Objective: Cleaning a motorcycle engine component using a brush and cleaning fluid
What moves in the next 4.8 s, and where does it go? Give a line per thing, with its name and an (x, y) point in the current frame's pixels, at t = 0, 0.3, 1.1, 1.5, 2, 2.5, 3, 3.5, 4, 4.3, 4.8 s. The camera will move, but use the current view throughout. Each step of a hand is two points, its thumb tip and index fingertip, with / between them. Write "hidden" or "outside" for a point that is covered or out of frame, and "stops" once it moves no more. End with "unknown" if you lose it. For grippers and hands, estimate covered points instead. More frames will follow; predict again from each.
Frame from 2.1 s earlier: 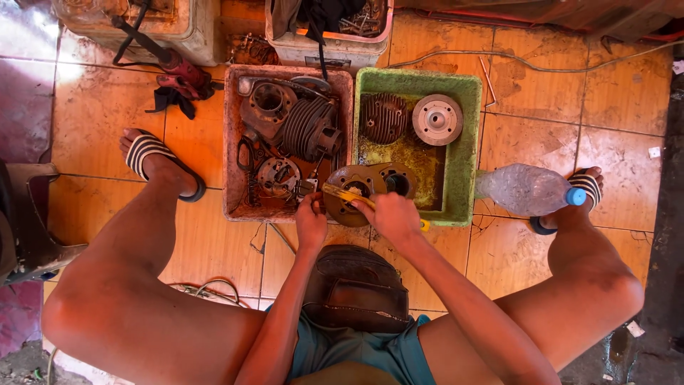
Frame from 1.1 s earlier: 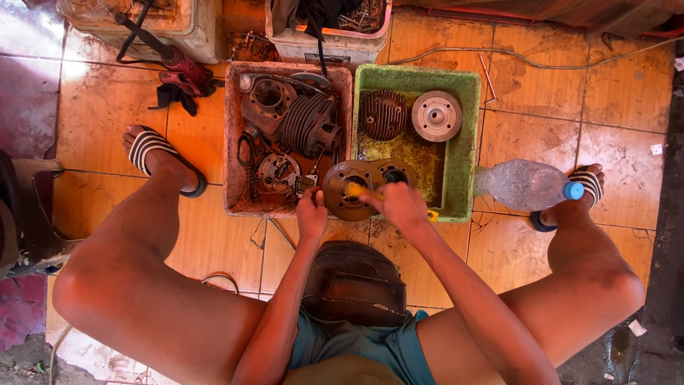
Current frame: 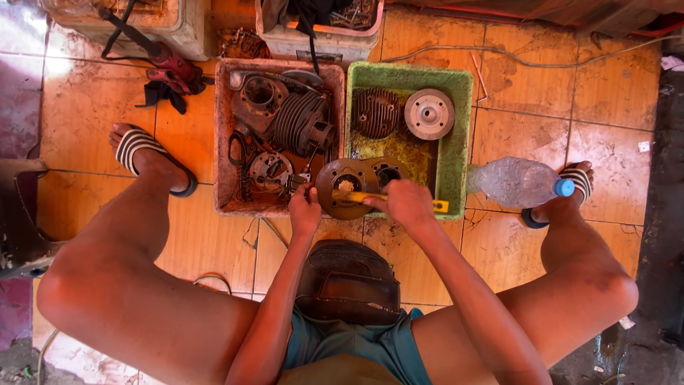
yellow-handled wire brush: (387, 201) (384, 203) (382, 201) (402, 194) (406, 201) (406, 198) (392, 204) (388, 206) (382, 194) (388, 207) (385, 194)
left hand: (309, 188)/(311, 185) (310, 189)/(312, 186) (311, 189)/(312, 187) (312, 189)/(312, 185) (316, 186)/(314, 183) (321, 180)/(310, 176) (355, 175)/(337, 156) (366, 183)/(341, 158) stops
right hand: (368, 200)/(386, 200) (369, 203)/(373, 189) (366, 206)/(379, 207) (388, 196)/(410, 198) (383, 206)/(398, 202) (399, 199)/(401, 206) (394, 208)/(391, 218) (389, 203)/(388, 224) (382, 191)/(381, 210) (386, 200)/(386, 223) (386, 188)/(384, 207)

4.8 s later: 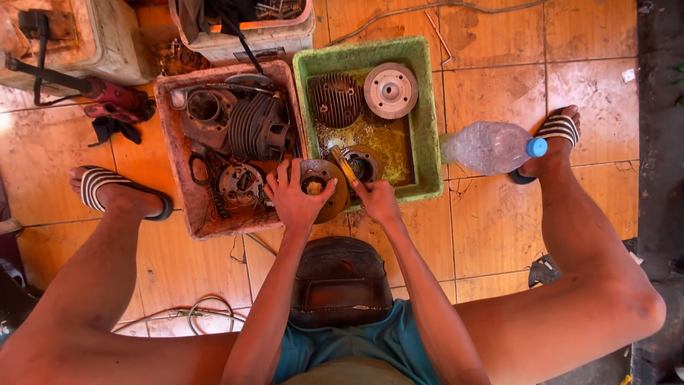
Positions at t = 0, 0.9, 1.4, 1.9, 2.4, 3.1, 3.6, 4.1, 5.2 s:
yellow-handled wire brush: (358, 185) (394, 199) (369, 192) (359, 193) (369, 166) (368, 164) (358, 182) (371, 164) (359, 195)
right hand: (358, 179)/(359, 199) (387, 194)/(397, 201) (357, 204)/(366, 189) (351, 212)/(358, 195) (361, 181)/(368, 163) (364, 177)/(372, 160) (354, 199)/(357, 176) (366, 177)/(372, 164) (356, 214)/(363, 198)

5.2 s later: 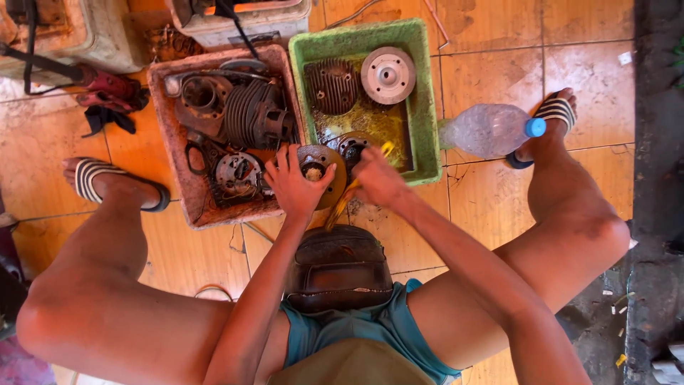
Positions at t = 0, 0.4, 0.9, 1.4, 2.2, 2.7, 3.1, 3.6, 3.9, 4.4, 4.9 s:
yellow-handled wire brush: (357, 182) (357, 183) (364, 173) (364, 175) (360, 175) (374, 162) (395, 154) (357, 189) (360, 195) (354, 190) (361, 205)
right hand: (354, 201)/(361, 185) (349, 198)/(361, 181) (356, 184)/(366, 170) (356, 191)/(367, 176) (353, 191)/(362, 175) (368, 175)/(375, 163) (383, 155)/(395, 158) (355, 184)/(354, 195) (352, 189)/(357, 208) (346, 182)/(348, 201) (354, 196)/(354, 214)

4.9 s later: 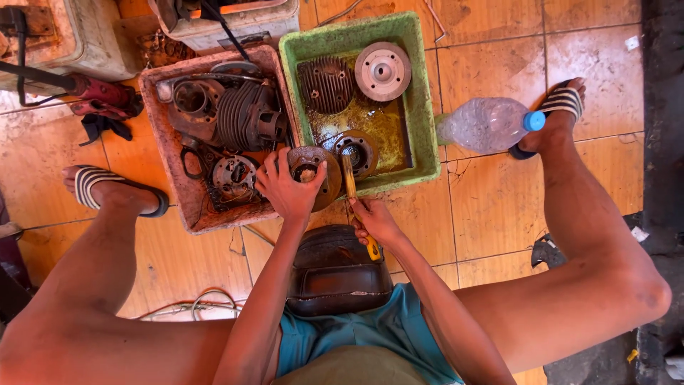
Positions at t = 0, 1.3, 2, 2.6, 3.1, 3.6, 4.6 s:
yellow-handled wire brush: (358, 206) (350, 185) (355, 194) (357, 201) (363, 200) (363, 200) (358, 182)
right hand: (350, 197)/(352, 216) (344, 175)/(343, 193) (346, 184)/(349, 203) (349, 190)/(350, 211) (358, 191)/(365, 216) (355, 190)/(359, 214) (353, 172)/(355, 180)

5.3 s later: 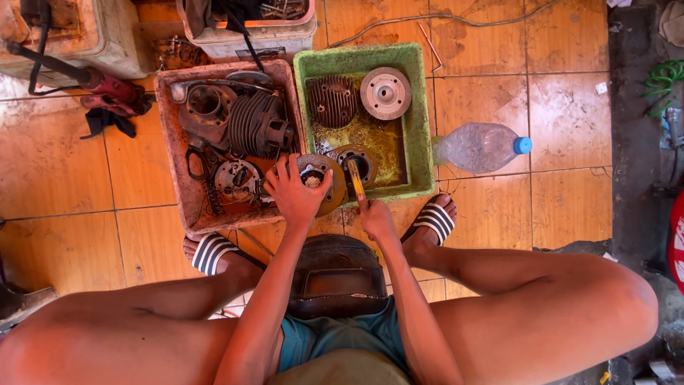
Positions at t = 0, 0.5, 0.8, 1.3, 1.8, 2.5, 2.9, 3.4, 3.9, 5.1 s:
yellow-handled wire brush: (363, 203) (370, 191) (376, 178) (367, 192) (363, 196) (349, 182) (330, 192) (335, 179) (332, 201) (346, 216)
left hand: (327, 174)/(298, 156) (327, 173)/(297, 155) (327, 172)/(297, 155) (327, 172)/(297, 156) (328, 172)/(298, 154) (300, 200)/(294, 192) (287, 194)/(277, 186) (275, 200)/(277, 191) (267, 200)/(268, 193) (284, 186)/(278, 177)
right hand: (362, 195)/(359, 219) (365, 183)/(376, 183) (363, 180)/(364, 176) (355, 191)/(362, 185) (359, 194)/(364, 188) (348, 192)/(340, 177) (329, 200)/(318, 189) (325, 189)/(323, 183) (324, 209)/(320, 206) (336, 224)/(334, 222)

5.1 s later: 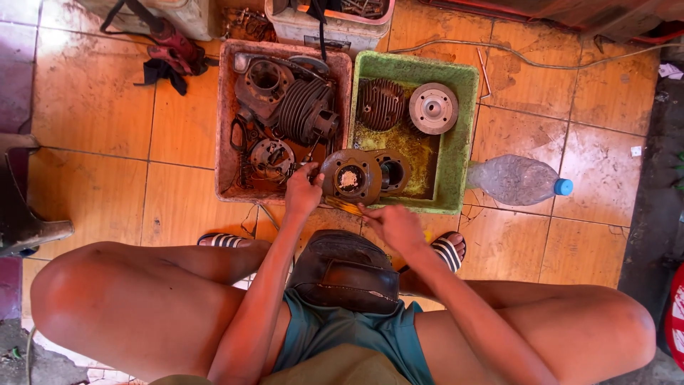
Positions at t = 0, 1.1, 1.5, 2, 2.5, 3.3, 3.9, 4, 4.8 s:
yellow-handled wire brush: (377, 217) (408, 194) (399, 193) (386, 200) (395, 193) (388, 198) (403, 188) (382, 201) (384, 205)
right hand: (367, 222)/(364, 220) (396, 198)/(395, 194) (388, 199)/(401, 196) (372, 206)/(385, 203) (384, 199)/(399, 195) (374, 206)/(392, 201) (392, 193)/(407, 190) (366, 206)/(384, 204) (369, 209)/(387, 209)

